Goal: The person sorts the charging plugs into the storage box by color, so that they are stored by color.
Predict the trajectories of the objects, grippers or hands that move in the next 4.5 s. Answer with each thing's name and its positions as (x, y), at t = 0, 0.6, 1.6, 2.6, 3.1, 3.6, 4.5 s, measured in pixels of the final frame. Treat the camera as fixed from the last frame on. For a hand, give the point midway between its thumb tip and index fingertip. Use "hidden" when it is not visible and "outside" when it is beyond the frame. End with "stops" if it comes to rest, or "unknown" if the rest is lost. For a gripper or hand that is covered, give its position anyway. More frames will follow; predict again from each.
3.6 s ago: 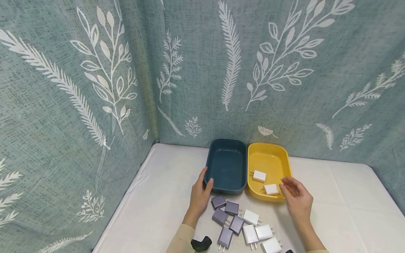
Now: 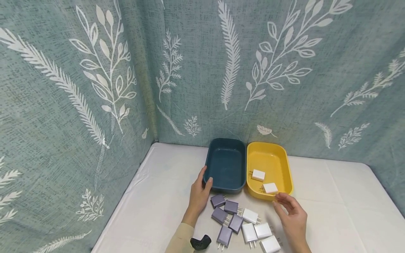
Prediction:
right hand: (266, 195) (262, 199) (255, 203) (249, 209) (248, 212) (245, 213) (244, 211)

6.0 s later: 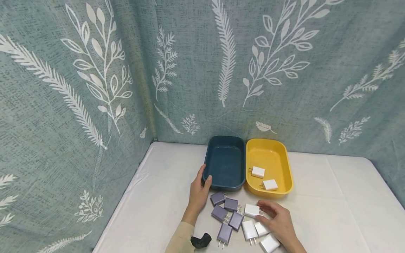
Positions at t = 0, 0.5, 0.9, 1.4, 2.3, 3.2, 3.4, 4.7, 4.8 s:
white charging plug: (252, 211) (257, 208) (257, 207) (257, 206) (261, 205) stops
right hand: (247, 207) (252, 204) (253, 203) (252, 203) (256, 202) stops

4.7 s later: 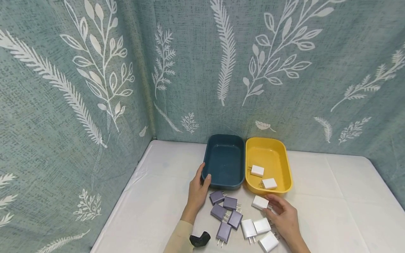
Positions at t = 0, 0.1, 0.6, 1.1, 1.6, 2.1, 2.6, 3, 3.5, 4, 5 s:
white charging plug: (260, 203) (260, 204) (260, 203) (258, 203) (256, 204) (254, 203) (254, 202) (255, 201) (256, 199) (260, 197) (265, 194)
right hand: (255, 200) (255, 200) (255, 200) (253, 200) (251, 201) (249, 200) (249, 199) (250, 199) (252, 198) (255, 197) (261, 193)

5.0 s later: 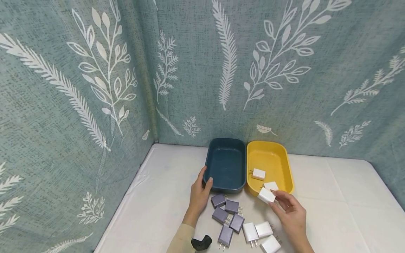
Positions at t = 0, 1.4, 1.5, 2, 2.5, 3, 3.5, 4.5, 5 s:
white charging plug: (266, 196) (272, 189) (273, 189) (280, 184) (283, 180) (285, 177) (286, 176) (284, 173) (279, 178)
right hand: (262, 196) (268, 189) (269, 188) (275, 183) (278, 180) (280, 177) (282, 176) (280, 172) (282, 170)

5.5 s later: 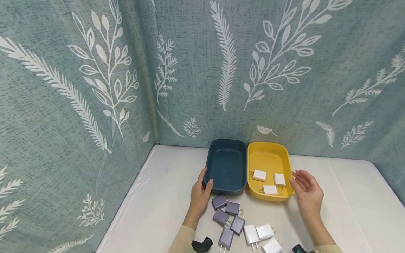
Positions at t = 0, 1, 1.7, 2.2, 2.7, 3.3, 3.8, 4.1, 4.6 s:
right hand: (283, 173) (279, 179) (278, 184) (274, 190) (270, 197) (267, 202) (260, 205) (259, 207) (255, 213)

